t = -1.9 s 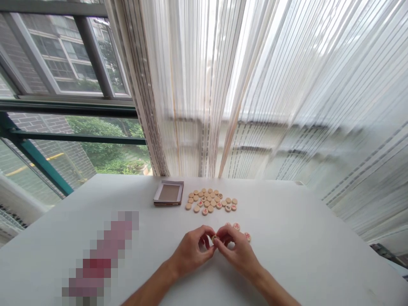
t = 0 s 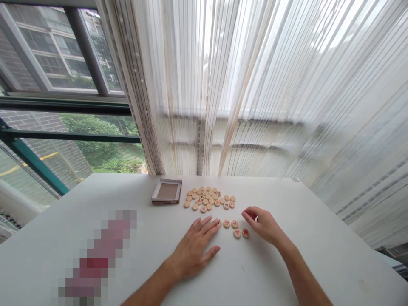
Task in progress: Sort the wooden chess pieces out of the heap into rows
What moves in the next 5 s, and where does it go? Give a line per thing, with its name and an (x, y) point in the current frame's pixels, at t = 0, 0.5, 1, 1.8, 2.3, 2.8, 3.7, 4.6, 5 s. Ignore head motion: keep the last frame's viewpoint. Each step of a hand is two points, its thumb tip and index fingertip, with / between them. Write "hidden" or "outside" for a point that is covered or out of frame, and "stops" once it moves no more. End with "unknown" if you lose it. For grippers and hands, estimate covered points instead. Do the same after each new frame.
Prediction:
round wooden chess piece with red character: (203, 209) (203, 209) (203, 209) hidden hidden (211, 225) (212, 233) (207, 239) (211, 233)
left hand: (217, 248)/(223, 227) (216, 247)/(223, 226) (209, 235)/(215, 228) (210, 224)/(207, 205) (207, 224)/(211, 222) (210, 227)/(214, 224) (213, 231)/(212, 231) (207, 245)/(207, 235) (212, 240)/(210, 231)
right hand: (244, 213)/(243, 217) (246, 225)/(246, 228) (243, 207)/(241, 214) (247, 204)/(244, 209) (250, 203)/(246, 208) (219, 237)/(214, 225) (216, 240)/(212, 232) (208, 242)/(207, 239) (212, 236)/(212, 232)

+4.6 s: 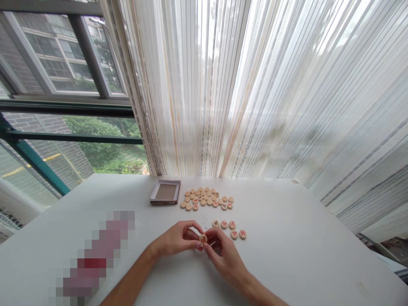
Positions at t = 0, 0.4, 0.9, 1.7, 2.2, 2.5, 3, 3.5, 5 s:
round wooden chess piece with red character: (203, 240) (207, 233) (207, 240) (207, 231) stops
left hand: (203, 246)/(204, 236) (208, 240)/(207, 231) (211, 246)/(210, 240) (208, 240)/(207, 230) (208, 236)/(205, 231) (208, 236)/(204, 233) (206, 232)/(205, 233) (207, 235)/(207, 229) (210, 239)/(209, 231)
right hand: (204, 242)/(204, 239) (208, 237)/(209, 233) (208, 237)/(214, 240) (211, 234)/(209, 229) (210, 234)/(207, 232) (210, 234)/(206, 233) (209, 236)/(207, 231) (211, 232)/(210, 229) (212, 230)/(211, 232)

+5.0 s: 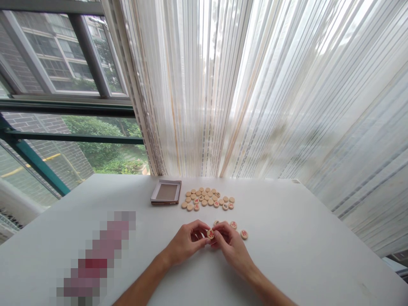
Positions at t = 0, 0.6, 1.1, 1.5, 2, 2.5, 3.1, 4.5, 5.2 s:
left hand: (212, 240)/(211, 232) (208, 231)/(209, 229) (209, 233)/(206, 233) (206, 227)/(208, 230) (211, 236)/(210, 230) (213, 242)/(213, 234) (212, 244)/(214, 239) (211, 236)/(211, 231) (211, 237)/(208, 234)
right hand: (214, 231)/(213, 233) (213, 233)/(211, 229) (209, 238)/(206, 234) (211, 236)/(208, 232) (213, 233)/(210, 230) (211, 236)/(212, 236) (211, 234)/(215, 239) (211, 238)/(211, 233) (209, 243)/(208, 236)

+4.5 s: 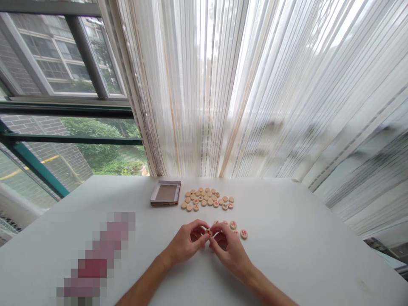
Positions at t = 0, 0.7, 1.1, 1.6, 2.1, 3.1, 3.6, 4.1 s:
round wooden chess piece with red character: (209, 233) (209, 235) (210, 232) (228, 214) (236, 209) (225, 216) stops
right hand: (211, 237)/(210, 233) (209, 243)/(208, 236) (210, 238)/(208, 232) (229, 217)/(228, 213) (237, 207)/(238, 207) (225, 212)/(226, 215) (230, 204)/(229, 205) (226, 206)/(225, 198)

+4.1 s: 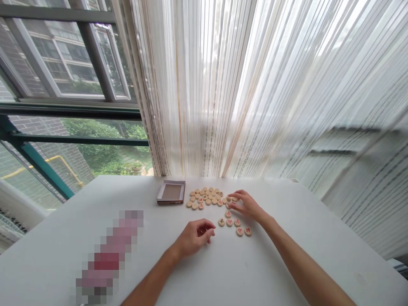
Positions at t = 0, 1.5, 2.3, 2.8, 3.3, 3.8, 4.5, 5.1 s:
round wooden chess piece with red character: (233, 204) (243, 202) (209, 228) (214, 230) (215, 227) (215, 227) (215, 230) (215, 226)
left hand: (214, 231)/(215, 230) (215, 232)/(216, 230) (211, 222)/(210, 224) (215, 231)/(213, 229) (214, 231)/(214, 225) (215, 231)/(216, 225) (217, 235)/(217, 230) (213, 229)/(215, 225)
right hand: (230, 205)/(228, 198) (239, 201)/(237, 200) (210, 234)/(211, 228) (213, 237)/(213, 231) (217, 231)/(215, 225) (217, 230)/(217, 227) (218, 229)/(217, 230) (217, 229)/(215, 224)

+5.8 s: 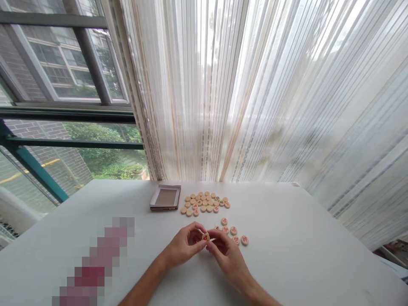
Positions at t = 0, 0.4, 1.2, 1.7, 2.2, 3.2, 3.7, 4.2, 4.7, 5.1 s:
right hand: (209, 242)/(206, 235) (207, 246)/(205, 242) (209, 241)/(208, 236) (212, 239)/(210, 239) (209, 243)/(211, 242) (212, 238)/(216, 242) (212, 239)/(216, 241) (212, 239)/(214, 240) (208, 244)/(209, 242) (206, 249)/(207, 244)

